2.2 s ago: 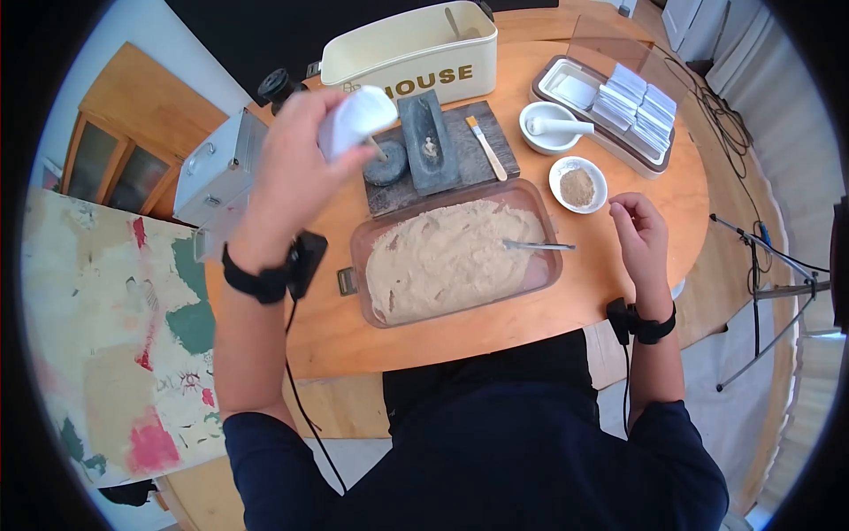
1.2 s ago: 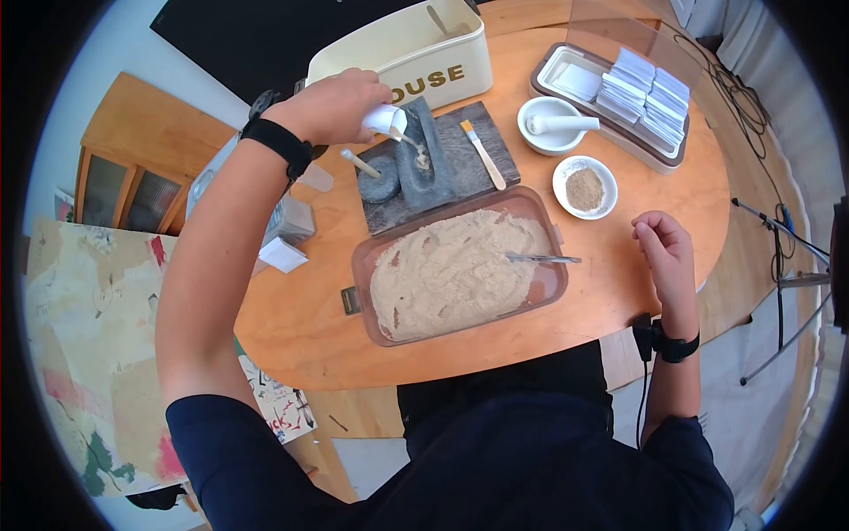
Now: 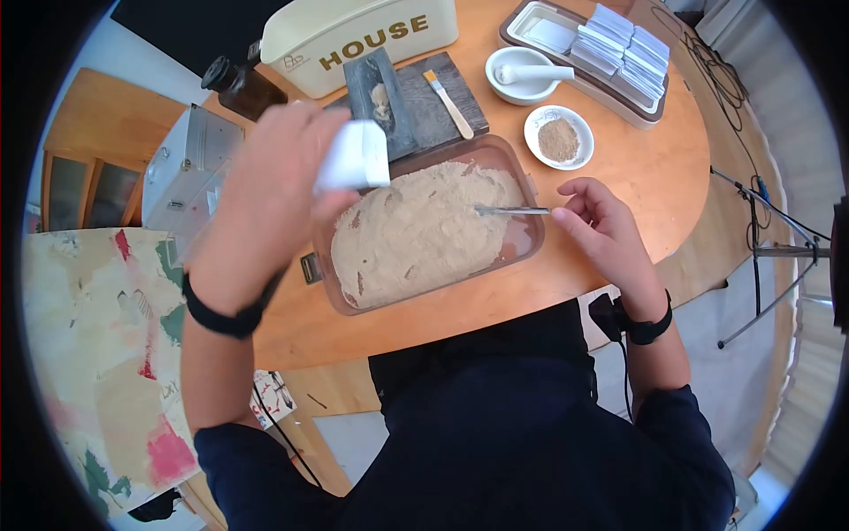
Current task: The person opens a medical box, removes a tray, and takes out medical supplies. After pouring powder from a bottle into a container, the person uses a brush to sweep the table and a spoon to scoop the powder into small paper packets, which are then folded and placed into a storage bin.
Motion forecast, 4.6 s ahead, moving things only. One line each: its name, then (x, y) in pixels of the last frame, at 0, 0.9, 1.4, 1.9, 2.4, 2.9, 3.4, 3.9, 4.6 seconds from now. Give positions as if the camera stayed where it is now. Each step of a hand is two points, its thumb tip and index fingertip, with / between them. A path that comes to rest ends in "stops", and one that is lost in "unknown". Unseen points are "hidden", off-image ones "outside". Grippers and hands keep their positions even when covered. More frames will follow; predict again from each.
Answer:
white paper packet: (353, 158) (280, 191) (271, 194) (291, 203) (293, 203) (297, 206) stops
thin metal spoon: (512, 210) (484, 196) (468, 207) (478, 209) (469, 246) (497, 185) (486, 216) (518, 189) (438, 200)
left hand: (334, 192)/(344, 117) (300, 223)/(273, 177) (291, 216)/(260, 178) (307, 227)/(278, 185) (308, 225)/(281, 187) stops
right hand: (558, 211)/(561, 199) (527, 187)/(522, 182) (502, 193)/(497, 188) (513, 196)/(506, 191) (507, 236)/(495, 230) (538, 199)/(535, 193) (523, 222)/(520, 216) (558, 203)/(558, 201) (471, 202)/(468, 199)

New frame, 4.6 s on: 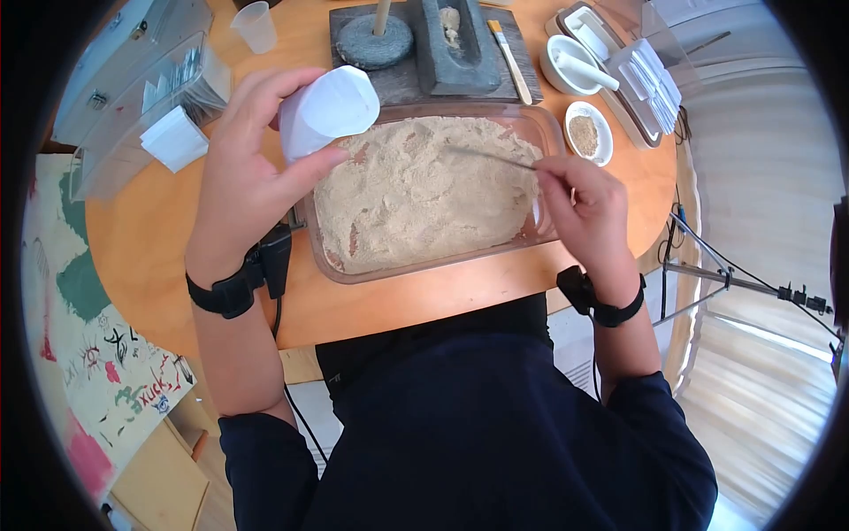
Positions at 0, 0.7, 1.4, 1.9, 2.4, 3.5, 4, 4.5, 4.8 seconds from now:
thin metal spoon: (499, 158) (456, 150) (464, 169) (446, 191) (448, 215) (391, 255) (393, 257) (399, 256) (471, 195)
right hand: (541, 173)/(539, 168) (494, 158)/(491, 153) (517, 177)/(514, 174) (497, 187)/(491, 182) (501, 205)/(495, 210) (436, 255)/(431, 252) (439, 254)/(434, 250) (449, 243)/(444, 243) (527, 191)/(521, 193)

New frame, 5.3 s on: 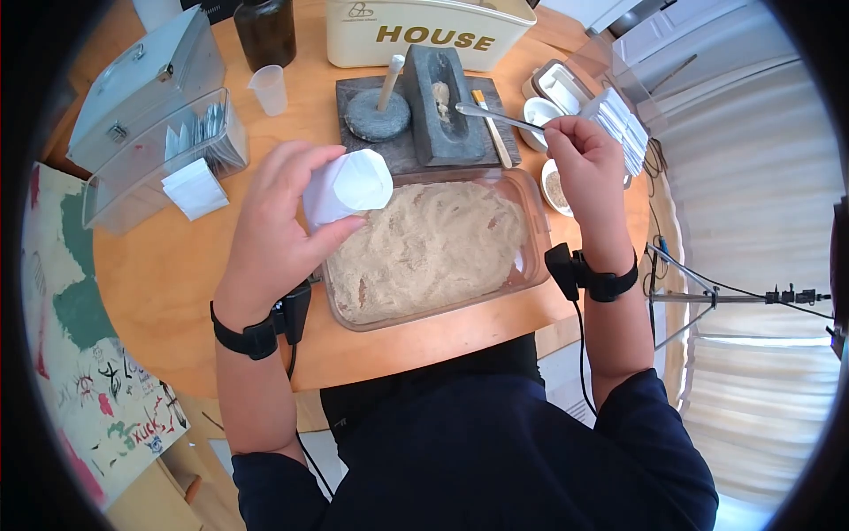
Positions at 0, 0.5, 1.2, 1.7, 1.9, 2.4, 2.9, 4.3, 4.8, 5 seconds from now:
white paper packet: (346, 187) (342, 186) (342, 187) (342, 187) (344, 187) (344, 187) (343, 185) (389, 258) (414, 256) (422, 255)
thin metal spoon: (507, 119) (490, 201) (434, 254) (441, 244) (471, 231) (464, 244) (452, 244) (479, 252) (505, 235) (494, 237)
right hand: (549, 131)/(543, 132) (537, 210)/(532, 209) (468, 252)/(465, 250) (485, 243)/(479, 239) (506, 236)/(502, 233) (497, 245)/(493, 242) (483, 241)/(478, 234) (508, 246)/(497, 246) (539, 230)/(534, 235) (531, 227)/(529, 228)

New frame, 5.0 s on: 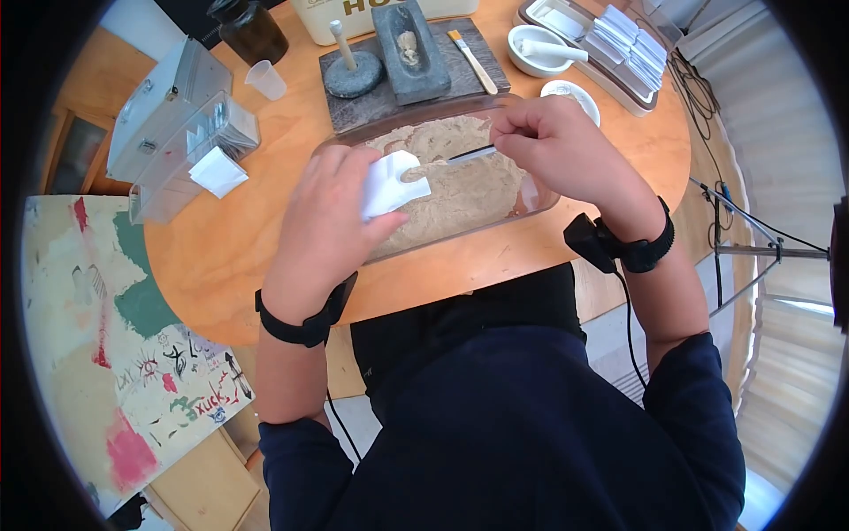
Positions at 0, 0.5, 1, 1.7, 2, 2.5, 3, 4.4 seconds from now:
white paper packet: (391, 185) (386, 169) (376, 177) (391, 179) (403, 176) (384, 159) (372, 139) (477, 133)
thin metal spoon: (464, 157) (423, 151) (498, 183) (489, 147) (447, 150) (516, 134) (536, 171) hidden
left hand: (392, 216)/(376, 163) (394, 201)/(367, 148) (380, 206)/(357, 153) (393, 208)/(370, 154) (406, 207)/(384, 151) (404, 196)/(366, 140) (420, 160)/(362, 116) (450, 170)/(411, 120)
right hand: (502, 140)/(504, 144) (483, 163)/(468, 151) (536, 172)/(531, 175) (527, 138)/(526, 146) (493, 143)/(490, 143) (567, 154)/(567, 149) (565, 187)/(566, 180) (498, 143)/(503, 139)

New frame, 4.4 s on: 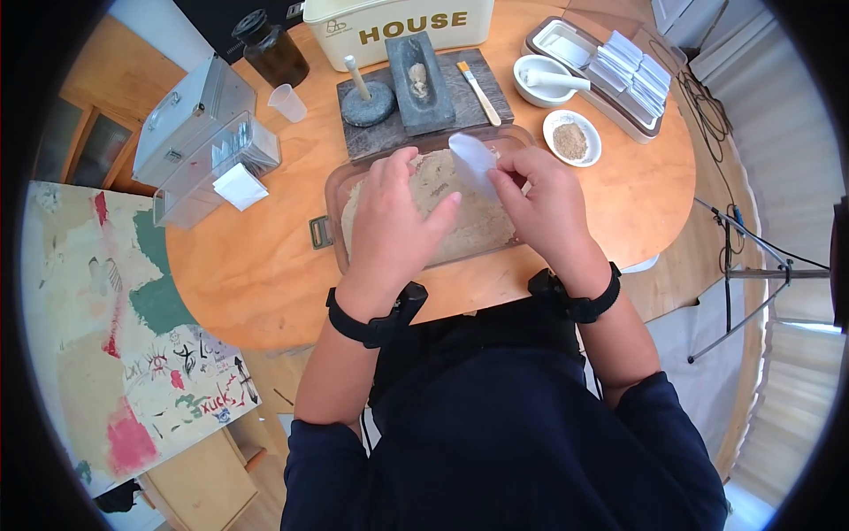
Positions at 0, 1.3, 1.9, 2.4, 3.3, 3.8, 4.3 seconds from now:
white paper packet: (476, 165) (460, 189) (458, 191) (455, 195) (460, 207) (408, 184) (334, 192)
left hand: (451, 199)/(416, 152) (442, 181)/(437, 166) (436, 188)/(433, 179) (433, 185)/(431, 178) (423, 190)/(429, 161) (425, 194)/(428, 191) (316, 205)/(318, 199)
right hand: (496, 174)/(501, 171) (487, 185)/(488, 183) (489, 184)/(485, 179) (474, 194)/(476, 185) (479, 187)/(484, 187) (440, 216)/(442, 210) (506, 223)/(509, 215)

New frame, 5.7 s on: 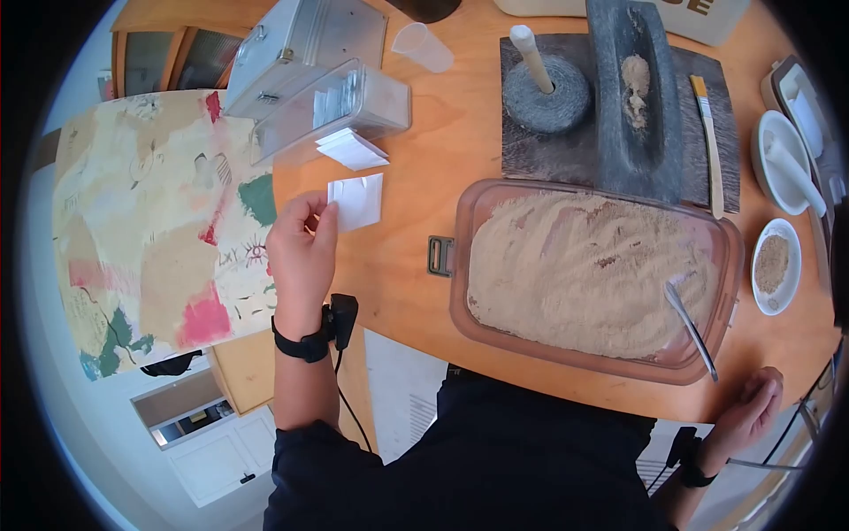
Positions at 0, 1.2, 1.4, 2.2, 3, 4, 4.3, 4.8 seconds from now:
white paper packet: (354, 202) (353, 158) (355, 160) (349, 156) stops
left hand: (329, 209)/(329, 201) (359, 174)/(338, 188) (379, 167)/(348, 185) (388, 201)/(377, 195) (389, 166)/(398, 169) (401, 169)/(409, 172) (417, 197)/(420, 189) (586, 387)/(694, 375)

